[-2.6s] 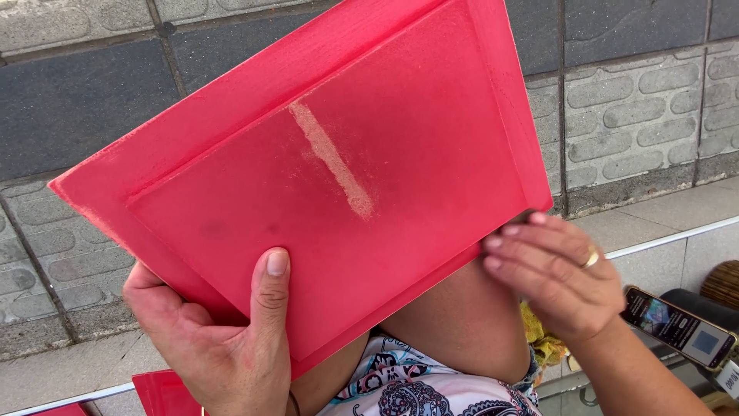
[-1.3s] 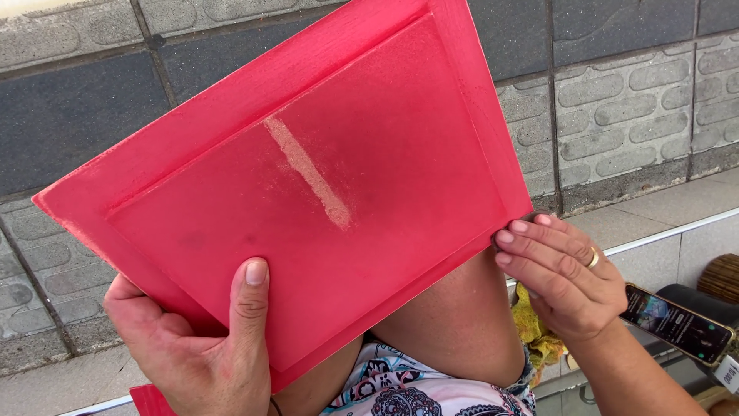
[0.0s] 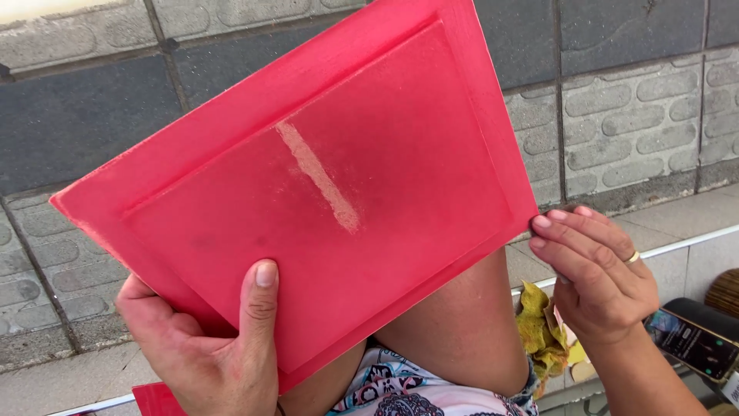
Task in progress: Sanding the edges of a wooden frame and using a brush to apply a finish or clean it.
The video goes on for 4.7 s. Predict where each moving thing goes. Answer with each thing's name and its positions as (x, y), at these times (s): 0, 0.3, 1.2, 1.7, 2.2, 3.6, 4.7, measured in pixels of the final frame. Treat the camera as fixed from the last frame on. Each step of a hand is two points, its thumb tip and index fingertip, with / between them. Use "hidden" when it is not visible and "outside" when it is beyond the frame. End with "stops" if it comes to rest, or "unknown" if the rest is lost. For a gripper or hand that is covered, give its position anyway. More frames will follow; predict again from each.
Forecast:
red wooden frame: (314, 187) (308, 180) (314, 186) (336, 210) (328, 197) (334, 199) (325, 207)
folded brown sandpaper: hidden (525, 209) (480, 235) (469, 244) (457, 255) (439, 280) (419, 295)
left hand: (262, 267)/(176, 258) (261, 269)/(173, 261) (270, 272)/(176, 255) (270, 321)/(238, 287) (279, 317)/(241, 290) (288, 316)/(257, 308) (282, 323)/(248, 309)
right hand: (543, 230)/(535, 242) (529, 224)/(517, 233) (474, 257)/(468, 262) (499, 228)/(488, 242) (455, 285)/(448, 285) (444, 308)/(435, 308) (423, 339)/(412, 328)

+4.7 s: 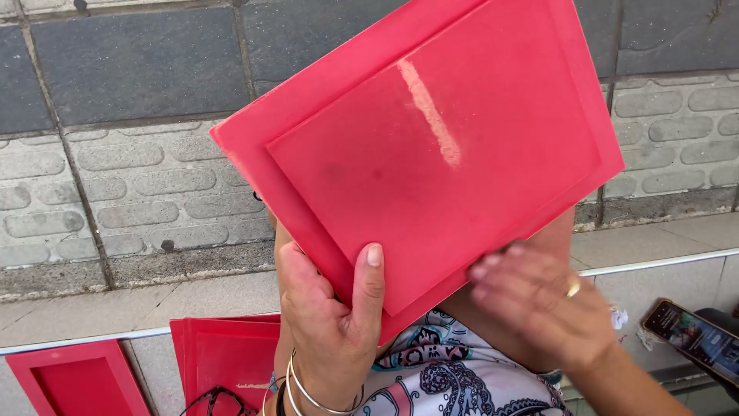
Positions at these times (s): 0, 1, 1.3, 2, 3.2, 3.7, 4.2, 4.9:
red wooden frame: (427, 150) (432, 160) (433, 164) (432, 167) (482, 129) (478, 135) (503, 109) (463, 99)
folded brown sandpaper: (492, 257) (484, 262) (472, 272) (436, 301) (601, 241) (601, 267) (643, 218) (634, 241)
left hand: (373, 256)/(339, 241) (372, 255)/(343, 252) (381, 257)/(343, 257) (380, 254)/(342, 249) (520, 284)/(524, 266) (557, 293)/(553, 280) (581, 332)/(617, 293) (540, 265)/(585, 203)
right hand: (493, 298)/(481, 288) (494, 288)/(483, 290) (468, 312)/(462, 302) (428, 370)/(415, 346) (583, 272)/(598, 226) (585, 252)/(599, 241) (623, 209)/(648, 200) (613, 242)/(611, 241)

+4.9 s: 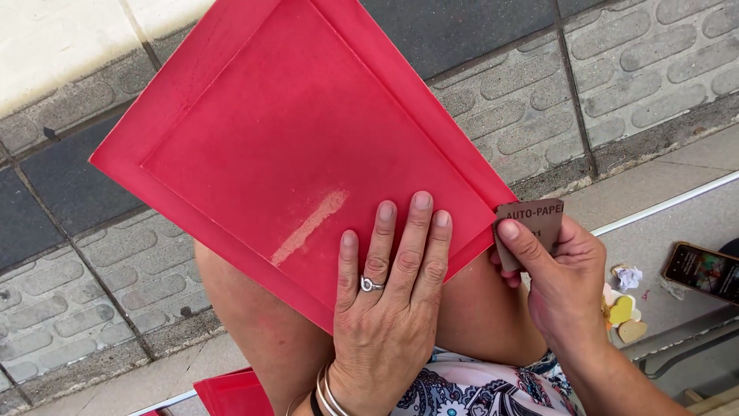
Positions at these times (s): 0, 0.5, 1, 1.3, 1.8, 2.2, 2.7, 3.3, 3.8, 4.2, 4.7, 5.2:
red wooden frame: (306, 156) (300, 152) (301, 150) (297, 152) (294, 151) stops
folded brown sandpaper: (530, 226) (520, 229) (532, 229) (546, 217) (531, 223) (547, 214) (534, 224) (559, 202) (545, 213) (526, 220) (530, 214) (515, 227)
right hand: (510, 233)/(511, 230) (503, 230)/(498, 215) (517, 226)/(508, 214) (518, 223)/(508, 207) (512, 226)/(502, 221) (516, 221)/(510, 229) (511, 224)/(513, 227) (539, 196)/(539, 199) (524, 217)/(517, 223) (507, 225)/(502, 215) (513, 215)/(510, 218) (497, 231)/(495, 229)

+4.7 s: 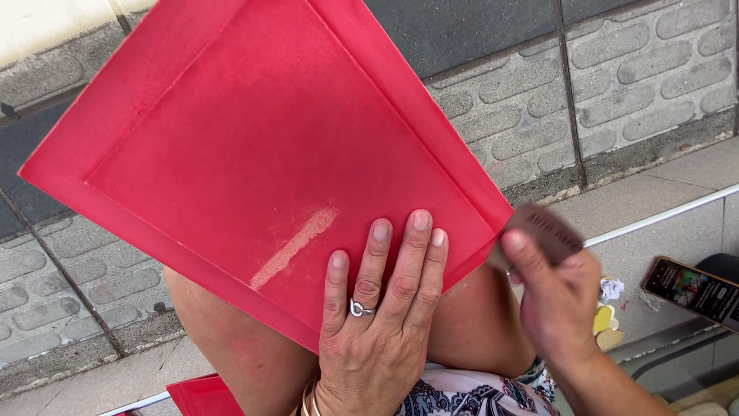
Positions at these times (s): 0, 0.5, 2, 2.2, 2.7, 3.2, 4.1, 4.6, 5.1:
folded brown sandpaper: (538, 238) (521, 251) (556, 233) (568, 233) (581, 242) (553, 238) (616, 200) (559, 240) (554, 224)
right hand: (520, 238)/(516, 240) (502, 254)/(499, 251) (527, 239)/(524, 241) (549, 233)/(547, 225) (567, 241)/(554, 241) (536, 238)/(531, 233) (601, 196)/(584, 202) (542, 245)/(552, 236) (540, 225)/(564, 238)

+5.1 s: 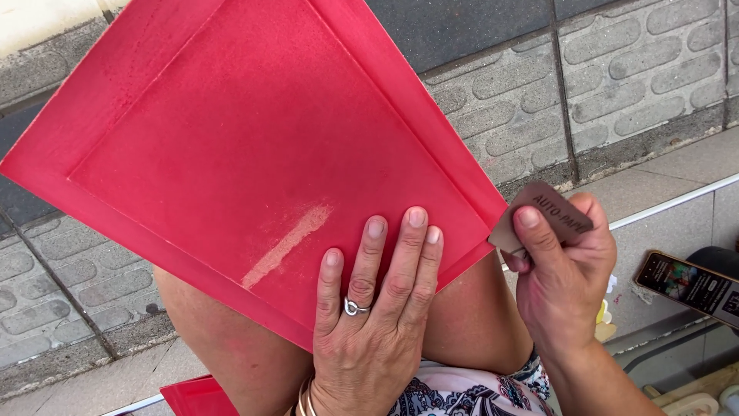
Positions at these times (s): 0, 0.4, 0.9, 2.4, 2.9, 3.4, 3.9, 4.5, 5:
folded brown sandpaper: (543, 220) (526, 237) (529, 237) (517, 191) (519, 201) (536, 221) (516, 191) (594, 235) (535, 249)
right hand: (529, 220)/(552, 233) (519, 235)/(545, 249) (518, 236)/(544, 252) (502, 197)/(514, 183) (494, 203)/(511, 195) (506, 219)/(521, 214) (490, 193)/(512, 194) (575, 233)/(586, 229) (515, 246)/(529, 246)

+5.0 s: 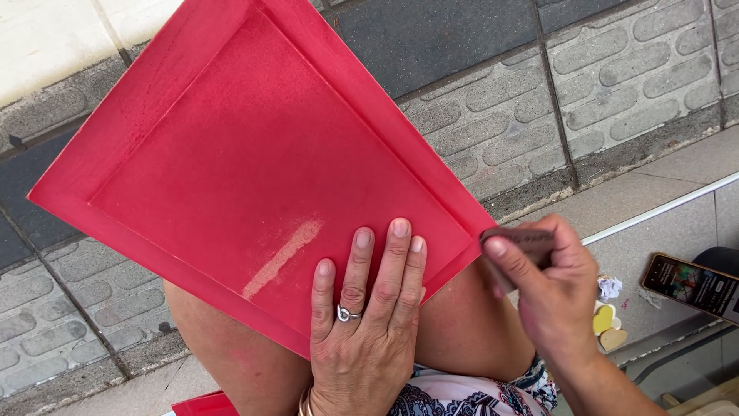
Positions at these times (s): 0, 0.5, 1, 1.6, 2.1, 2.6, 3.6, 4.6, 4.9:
folded brown sandpaper: (517, 251) (522, 242) (531, 239) (522, 252) (514, 255) (516, 253) (515, 249) (600, 234) (544, 226)
right hand: (499, 248)/(512, 248) (494, 250)/(507, 247) (495, 249)/(506, 243) (507, 249)/(520, 248) (499, 252)/(513, 249) (499, 248)/(515, 250) (496, 244)/(514, 246) (577, 228)/(612, 216) (542, 225)/(583, 172)

